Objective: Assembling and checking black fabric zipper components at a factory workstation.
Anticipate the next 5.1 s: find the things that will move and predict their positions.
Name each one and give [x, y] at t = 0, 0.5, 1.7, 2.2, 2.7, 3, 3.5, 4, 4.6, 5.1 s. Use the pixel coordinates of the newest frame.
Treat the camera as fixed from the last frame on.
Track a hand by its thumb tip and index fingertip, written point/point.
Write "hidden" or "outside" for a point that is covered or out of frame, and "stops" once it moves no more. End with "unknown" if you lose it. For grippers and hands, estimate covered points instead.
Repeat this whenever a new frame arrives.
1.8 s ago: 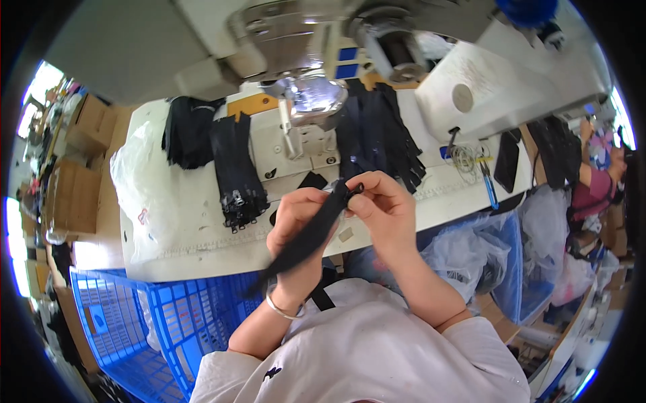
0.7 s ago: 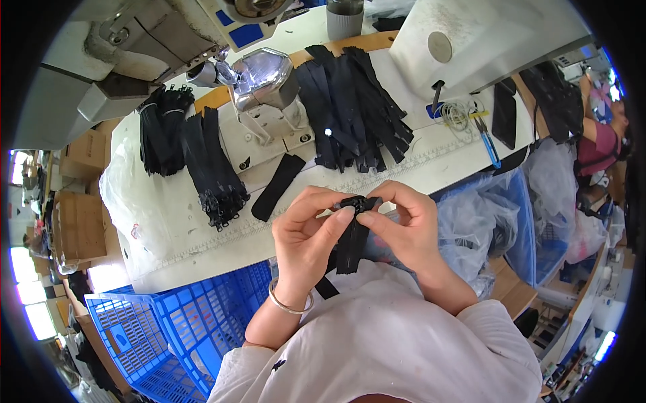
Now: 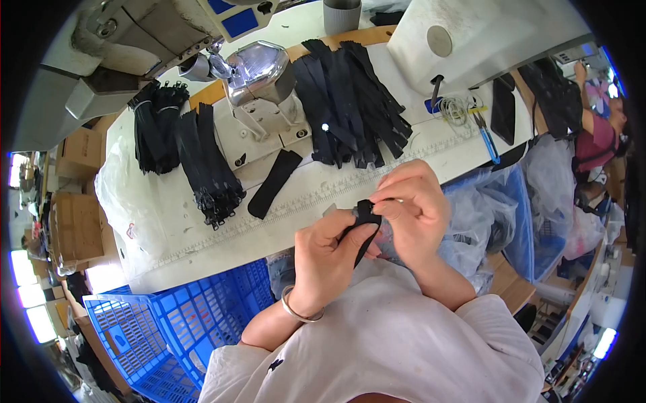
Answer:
black zipper: [363, 230] [354, 221] [352, 236] [288, 226] [244, 197] [224, 184] [198, 166] stops
black zipper: hidden hidden hidden hidden hidden hidden [359, 104] [409, 68] [359, 180] [345, 185]
left hand: [368, 227]/[368, 228] [355, 217]/[347, 193] [341, 210]/[340, 201] [298, 237]/[305, 224] [193, 160]/[190, 177] [190, 165]/[185, 170] [351, 146]/[353, 108] [369, 165]/[362, 134] [351, 183]/[355, 190] [278, 193]/[264, 183]
right hand: [366, 210]/[375, 199] [359, 214]/[366, 190] [357, 218]/[357, 203] [334, 258]/[337, 242] [328, 149]/[326, 118] [345, 130]/[342, 94] [384, 119]/[370, 91] [411, 117]/[410, 92] [366, 208]/[364, 199] [369, 228]/[366, 208]

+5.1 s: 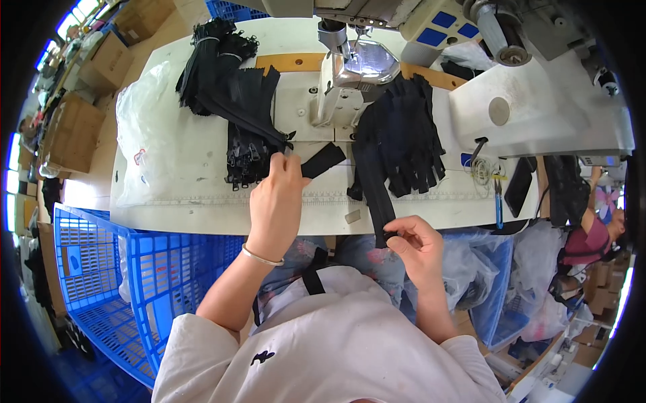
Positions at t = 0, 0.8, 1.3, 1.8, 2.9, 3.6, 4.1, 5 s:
black zipper: [376, 196] [325, 166] [327, 175] [333, 170] [324, 167] [321, 156] [324, 115] [331, 116]
black fabric strip: [315, 166] [324, 179] [307, 165] [320, 166] hidden hidden hidden hidden
left hand: [308, 181]/[298, 166] [316, 186]/[325, 193] [307, 187]/[311, 190] [314, 197]/[319, 190] [344, 194]/[341, 194] [339, 167]/[335, 171] [334, 116]/[327, 134] [337, 79]/[335, 93]
right hand: [383, 242]/[386, 224] [361, 224]/[364, 212] [346, 207]/[345, 204] [353, 198]/[352, 197] [355, 203]/[362, 207] [354, 205]/[354, 214] [350, 189]/[353, 196] [337, 163]/[342, 171]

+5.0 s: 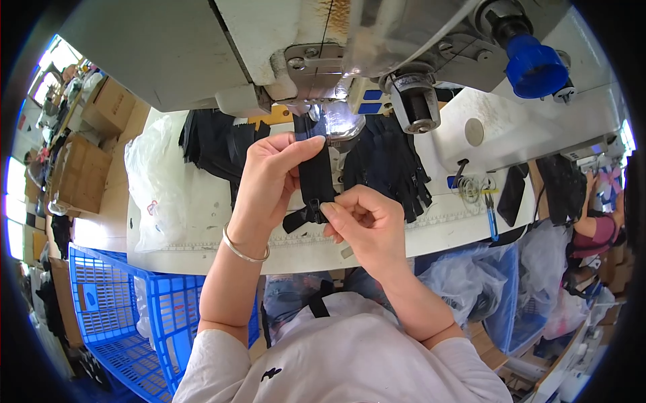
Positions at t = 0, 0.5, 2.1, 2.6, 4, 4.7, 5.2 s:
black zipper: [315, 169] [319, 157] [307, 120] [260, 164] stops
black zipper: hidden hidden hidden hidden [339, 240] [356, 236] [344, 219]
black fabric strip: [297, 219] [297, 219] [297, 219] [297, 219] [297, 219] [313, 217] [312, 215]
left hand: [316, 137]/[315, 149] [320, 166]/[325, 174] [297, 102]/[296, 106] [256, 172]/[246, 180] [339, 249]/[335, 253] [303, 229]/[298, 216] [302, 223]/[296, 222]
right hand: [324, 210]/[329, 216] [328, 200]/[331, 207] [374, 227]/[367, 229] [363, 193]/[371, 173] [356, 270]/[351, 263] [379, 281]/[376, 265] [362, 259]/[364, 257]

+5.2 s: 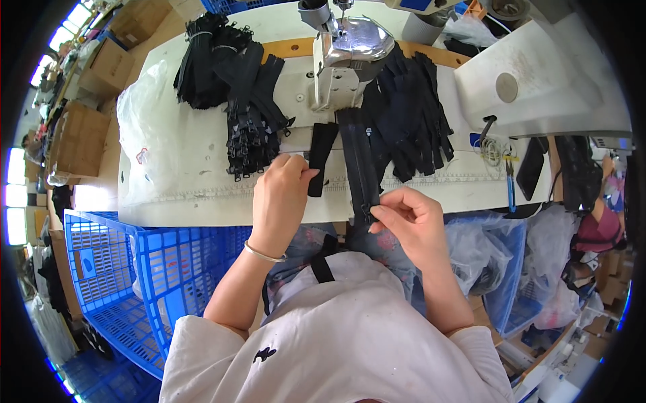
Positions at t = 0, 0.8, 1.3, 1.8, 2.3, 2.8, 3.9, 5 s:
black zipper: [358, 164] [316, 145] [317, 145] [315, 104] [327, 105] [330, 105] [330, 58] [256, 89]
left hand: [308, 168]/[301, 166] [333, 181]/[332, 187] [334, 180]/[334, 187] [324, 108]/[326, 124] [330, 75]/[324, 98] [330, 61]/[331, 78] [325, 63]/[321, 76] [241, 101]/[231, 107]
right hand: [376, 212]/[377, 210] [340, 194]/[345, 197] [344, 194]/[344, 200] [352, 180]/[353, 186] [346, 169]/[351, 176] [344, 150]/[348, 158] [343, 82]/[353, 95] [403, 146]/[408, 124]

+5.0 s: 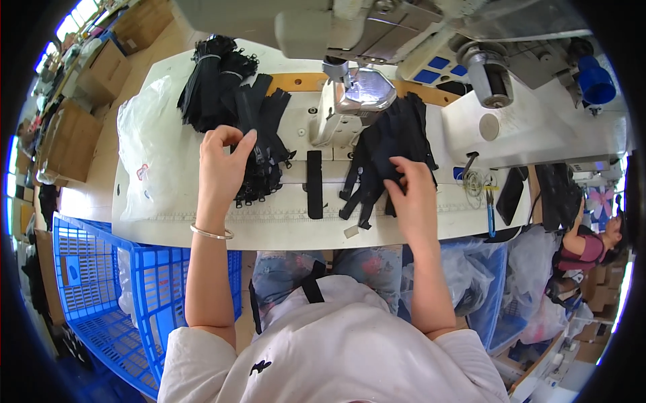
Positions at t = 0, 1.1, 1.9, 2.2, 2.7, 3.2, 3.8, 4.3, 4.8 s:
black zipper: hidden [356, 214] [320, 170] [317, 188] [321, 185] [322, 180] [333, 144] [338, 143] [339, 138]
black fabric strip: [314, 184] [314, 184] [304, 175] [302, 178] hidden hidden hidden hidden hidden
left hand: [249, 130]/[239, 134] [360, 209]/[351, 221] [312, 208]/[325, 210] [321, 207]/[327, 217] [332, 209]/[332, 213] [337, 206]/[336, 207] [332, 134]/[334, 153] [340, 109]/[344, 124] [341, 107]/[339, 128]
right hand: [394, 181]/[400, 161] [377, 264]/[375, 262] [338, 223]/[339, 218] [332, 220]/[335, 222] [337, 221]/[333, 229] [341, 221]/[336, 230] [345, 205]/[344, 212] [344, 188]/[343, 198] [345, 179]/[344, 187]

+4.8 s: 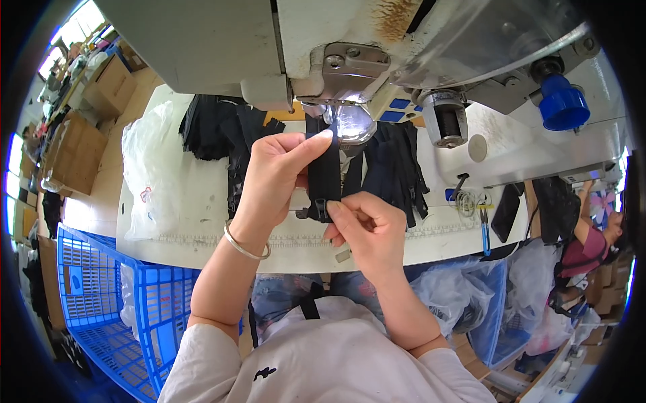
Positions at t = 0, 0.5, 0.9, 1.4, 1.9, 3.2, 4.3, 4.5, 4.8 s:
black zipper: [323, 169] [325, 161] [323, 150] [310, 131] [266, 104] hidden hidden hidden hidden
stack of black zippers: [242, 161] [242, 161] [242, 161] [242, 161] [242, 161] [245, 175] [273, 266] [290, 260] [322, 304]
left hand: [323, 140]/[323, 160] [322, 181]/[319, 187] [320, 157]/[314, 166] [311, 103]/[312, 107] [256, 93]/[259, 101] [238, 163]/[244, 146] [250, 270]/[248, 245] [294, 259]/[291, 241] [325, 272]/[336, 260]
right hand: [329, 208]/[329, 215] [334, 205]/[332, 209] [334, 179]/[330, 188] [325, 232]/[318, 239] [251, 295]/[240, 289] [251, 218]/[261, 173] [304, 277]/[307, 232] [319, 257]/[326, 196] [310, 241]/[301, 221]

